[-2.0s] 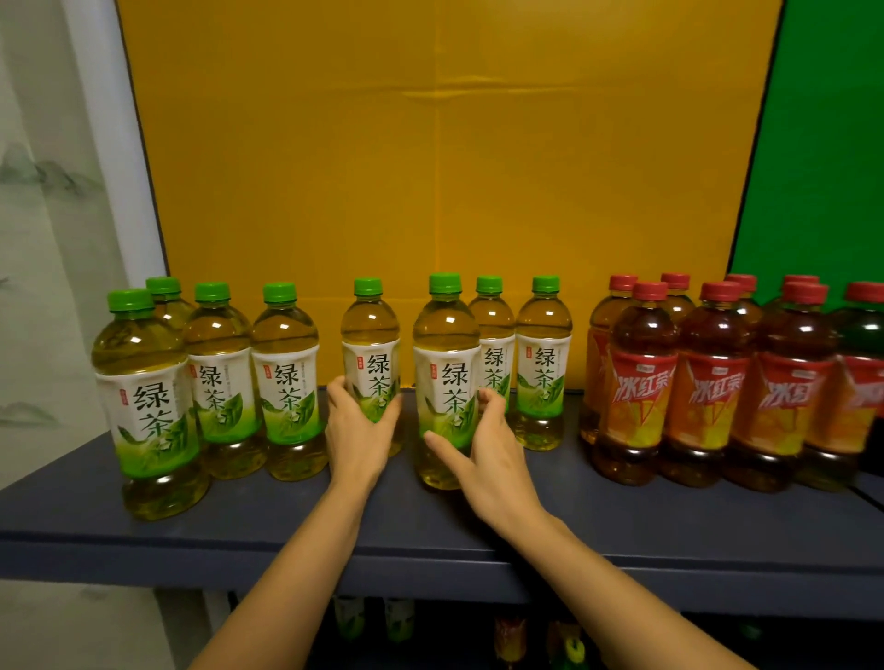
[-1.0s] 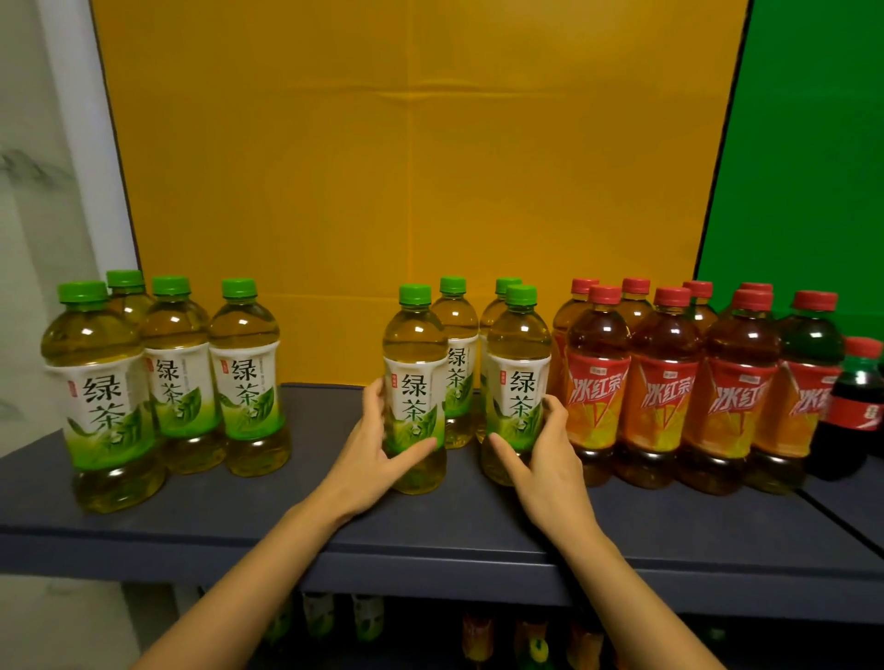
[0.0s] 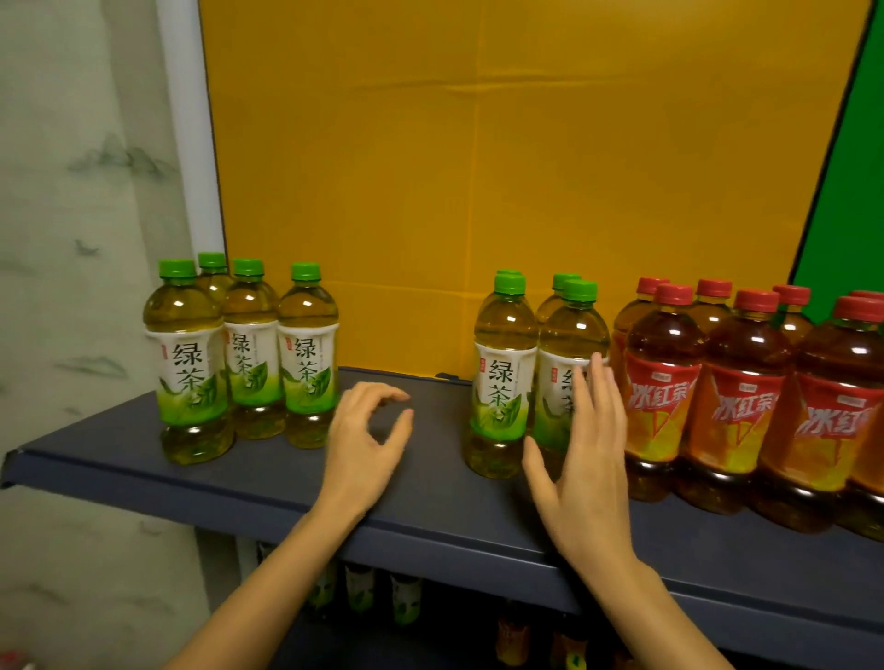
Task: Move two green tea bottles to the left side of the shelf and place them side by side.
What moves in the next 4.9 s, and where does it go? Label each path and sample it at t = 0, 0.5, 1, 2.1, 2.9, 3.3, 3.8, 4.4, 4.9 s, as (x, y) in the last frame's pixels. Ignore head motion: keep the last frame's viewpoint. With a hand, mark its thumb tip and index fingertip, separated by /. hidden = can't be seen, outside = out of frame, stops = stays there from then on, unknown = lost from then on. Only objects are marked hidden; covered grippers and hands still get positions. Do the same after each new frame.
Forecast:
green tea bottle: (308, 355) (309, 354) (351, 352) (454, 355) (460, 351) (463, 351) (460, 303) stops
green tea bottle: (253, 349) (253, 349) (260, 339) (332, 349) (399, 347) (399, 344) (404, 298) stops
green tea bottle: (188, 362) (188, 362) (188, 362) (188, 362) (188, 362) (188, 362) (188, 362) (217, 356) (412, 351)
green tea bottle: (214, 290) (214, 290) (214, 290) (214, 290) (214, 290) (214, 290) (214, 290) (214, 290) (207, 330)
left hand: (412, 408)/(411, 397) (288, 408)/(228, 350) (286, 407)/(229, 365) (345, 395)/(322, 365) (409, 392)/(385, 362) (406, 389)/(384, 356) (240, 400)/(251, 397) (187, 386)/(172, 364) (248, 361)/(218, 337)
right hand: (527, 432)/(572, 362) (278, 392)/(348, 334) (325, 393)/(366, 355) (418, 384)/(465, 369) (429, 382)/(475, 351) (432, 384)/(473, 347) (358, 373)/(396, 331) (175, 400)/(226, 369) (365, 385)/(426, 359)

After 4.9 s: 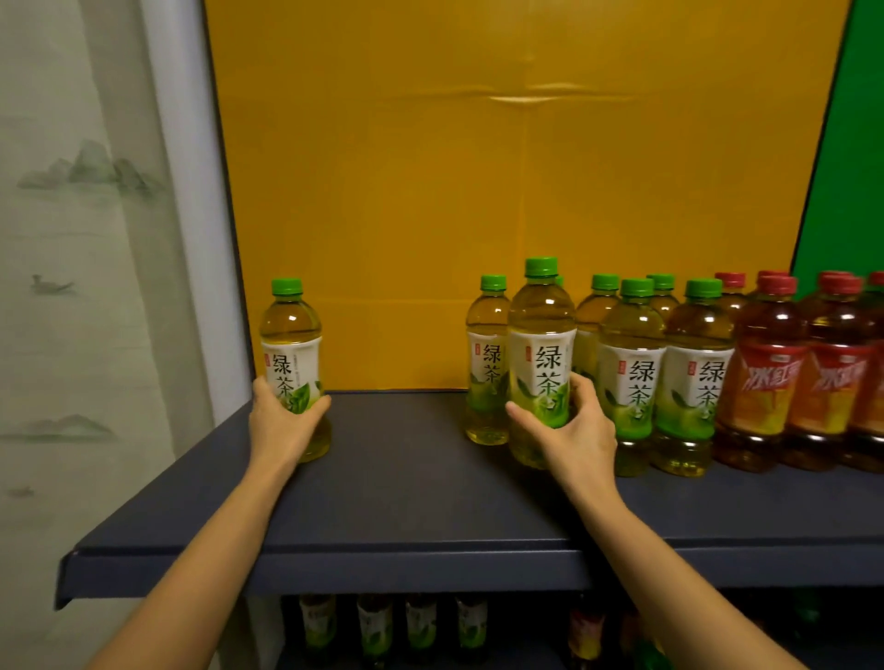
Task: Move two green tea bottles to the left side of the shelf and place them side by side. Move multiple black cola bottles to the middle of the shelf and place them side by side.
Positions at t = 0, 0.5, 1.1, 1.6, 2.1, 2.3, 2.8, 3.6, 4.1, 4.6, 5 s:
green tea bottle: (293, 367) (330, 376) (483, 383) (491, 377) (491, 376) (492, 378) (492, 378) hidden hidden hidden hidden
left hand: (328, 397)/(282, 375) (350, 417)/(316, 370) (510, 429)/(459, 380) (526, 423)/(467, 376) (520, 420)/(472, 382) (514, 411)/(471, 374) outside outside outside outside outside
right hand: (505, 404)/(552, 369) (514, 415)/(563, 387) (521, 414)/(570, 386) (536, 419)/(581, 374) (544, 422)/(584, 374) (621, 436)/(626, 401) outside outside outside outside outside

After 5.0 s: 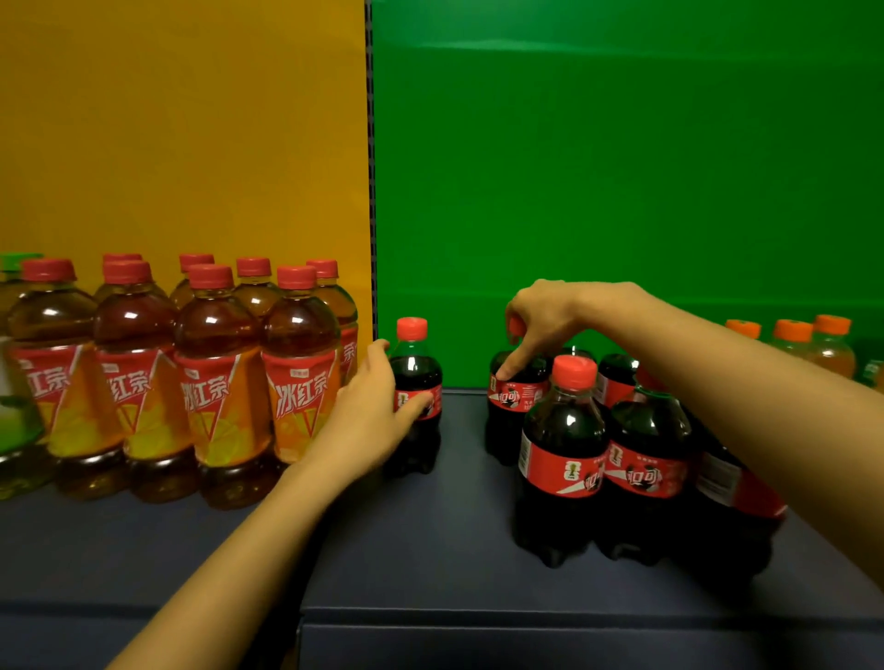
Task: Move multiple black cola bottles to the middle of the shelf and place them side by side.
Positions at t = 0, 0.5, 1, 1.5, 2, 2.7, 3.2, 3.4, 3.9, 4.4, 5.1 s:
small cola bottle: (413, 394) (430, 384) (470, 364) stops
small cola bottle: (515, 390) (492, 385) (487, 361) stops
small cola bottle: (562, 463) (562, 463) (562, 463) (551, 457) (437, 432) (424, 419) (439, 423) stops
small cola bottle: (645, 463) (645, 463) (645, 463) (642, 462) (580, 442) (495, 423) stops
small cola bottle: (563, 375) (563, 375) (563, 375) (563, 375) (563, 375) (563, 375) (563, 375) (563, 375) (581, 386) (570, 383) (645, 379)
small cola bottle: (617, 383) (617, 383) (617, 383) (617, 383) (617, 383) (617, 383) (617, 383) (617, 383) (635, 389) (617, 384) (765, 394)
left hand: (431, 391)/(394, 335) (444, 383)/(420, 344) (511, 398)/(499, 345) (607, 470)/(551, 400) (470, 441)/(449, 379) (448, 428)/(431, 360) (486, 333)/(475, 301) (569, 307)/(552, 282) (585, 370)/(583, 326) (562, 373)/(558, 333) (697, 350)/(679, 322)
right hand: (494, 383)/(518, 347) (488, 373)/(473, 325) (544, 314)/(526, 299) (628, 451)/(631, 391) (564, 439)/(573, 368) (483, 414)/(483, 339) (595, 293)/(590, 279) (626, 319)/(620, 300) (638, 367)/(608, 336) (605, 371)/(601, 344) (874, 373)/(770, 372)

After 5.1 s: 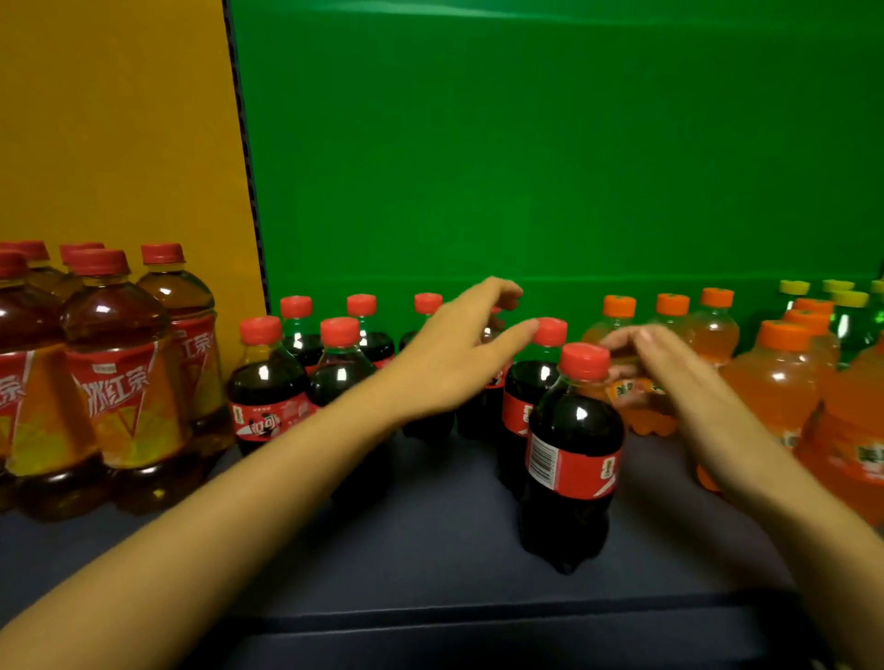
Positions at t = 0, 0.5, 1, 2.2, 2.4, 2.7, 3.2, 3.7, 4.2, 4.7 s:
small cola bottle: (267, 401) (267, 401) (267, 401) (267, 401) (267, 401) (267, 401) (271, 413) (285, 410) stops
small cola bottle: (530, 401) (539, 410) (517, 409) (436, 410) stops
small cola bottle: (572, 459) (617, 450) (615, 422) (511, 403) (504, 402) stops
left hand: (536, 326)/(530, 298) (546, 415)/(547, 358) (560, 465)/(511, 388) (362, 448)/(332, 452) (368, 452)/(345, 454) (315, 409)/(185, 357) (318, 459)/(297, 370) (336, 463)/(322, 379) (324, 433)/(273, 352) (445, 467)/(406, 489)
right hand: (650, 342)/(594, 346) (590, 509)/(614, 410) (577, 469)/(626, 393) (479, 447)/(516, 371) (471, 449)/(505, 372) (471, 451)/(514, 367) (472, 457)/(522, 345) (473, 453)/(497, 351) (479, 450)/(506, 361) (488, 457)/(509, 409)

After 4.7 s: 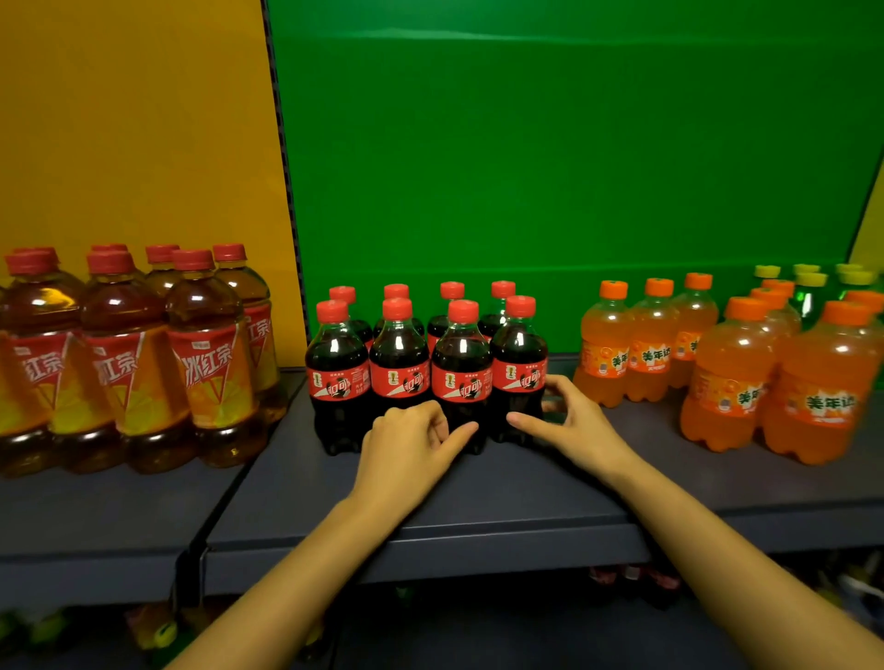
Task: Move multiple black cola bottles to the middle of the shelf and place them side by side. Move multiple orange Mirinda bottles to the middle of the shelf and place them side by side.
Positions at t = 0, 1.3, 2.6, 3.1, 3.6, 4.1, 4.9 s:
orange Mirinda bottle: (605, 344) (601, 341) (626, 307) stops
orange Mirinda bottle: (651, 341) (664, 338) (715, 306) stops
orange Mirinda bottle: (729, 374) (729, 374) (698, 371) (620, 367) (610, 367) (606, 364) (716, 350)
orange Mirinda bottle: (773, 329) (773, 329) (770, 358) (716, 365) (683, 364) (679, 363) (698, 361)
left hand: (474, 420)/(443, 439) (631, 353)/(586, 324) (736, 399)/(687, 343) (651, 394)/(612, 346) (642, 404)/(590, 350) (641, 404)/(594, 350) (760, 260)/(725, 216)
right hand: (507, 414)/(523, 377) (656, 297)/(637, 270) (781, 349)/(733, 323) (686, 348)/(696, 324) (665, 388)/(690, 316) (671, 387)/(685, 339) (810, 248)/(781, 236)

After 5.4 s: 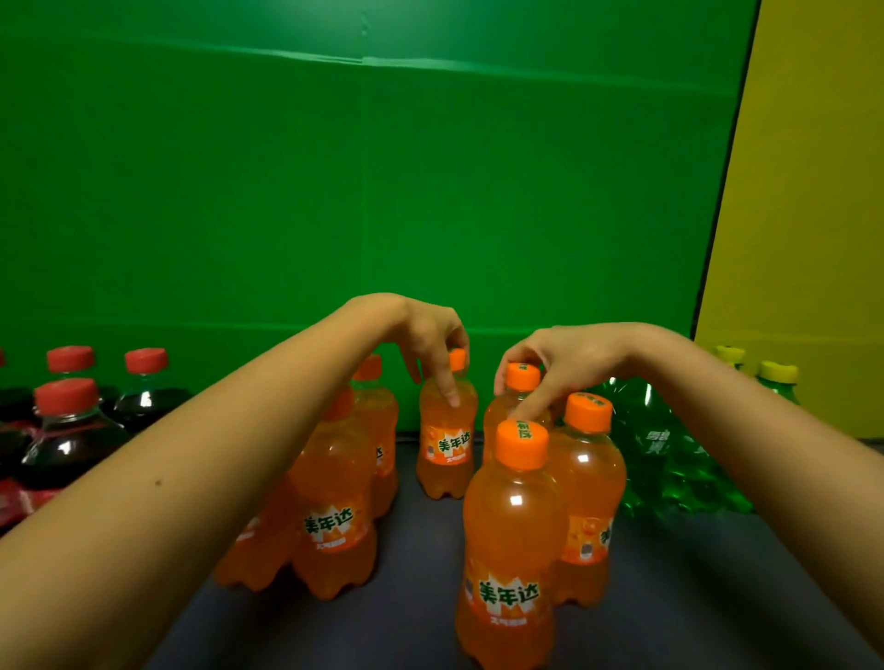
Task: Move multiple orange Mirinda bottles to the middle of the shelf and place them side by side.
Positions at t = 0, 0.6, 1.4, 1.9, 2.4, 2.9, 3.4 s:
orange Mirinda bottle: (447, 426) (443, 445) (440, 384) stops
orange Mirinda bottle: (256, 532) (256, 532) (256, 532) (256, 532) (232, 496) (251, 489) (257, 486)
orange Mirinda bottle: (512, 550) (512, 550) (458, 500) (442, 485) stops
orange Mirinda bottle: (586, 497) (586, 497) (571, 501) (520, 482) stops
left hand: (455, 401)/(462, 371) (457, 411)/(457, 364) (503, 524)/(456, 402) (488, 490)/(455, 359) (310, 552)/(190, 389) (315, 570)/(296, 435) (327, 554)/(297, 440)
right hand: (505, 421)/(491, 396) (495, 403)/(489, 356) (537, 546)/(551, 455) (484, 530)/(517, 466) (490, 528)/(543, 416) (481, 560)/(528, 404) (472, 558)/(519, 407)

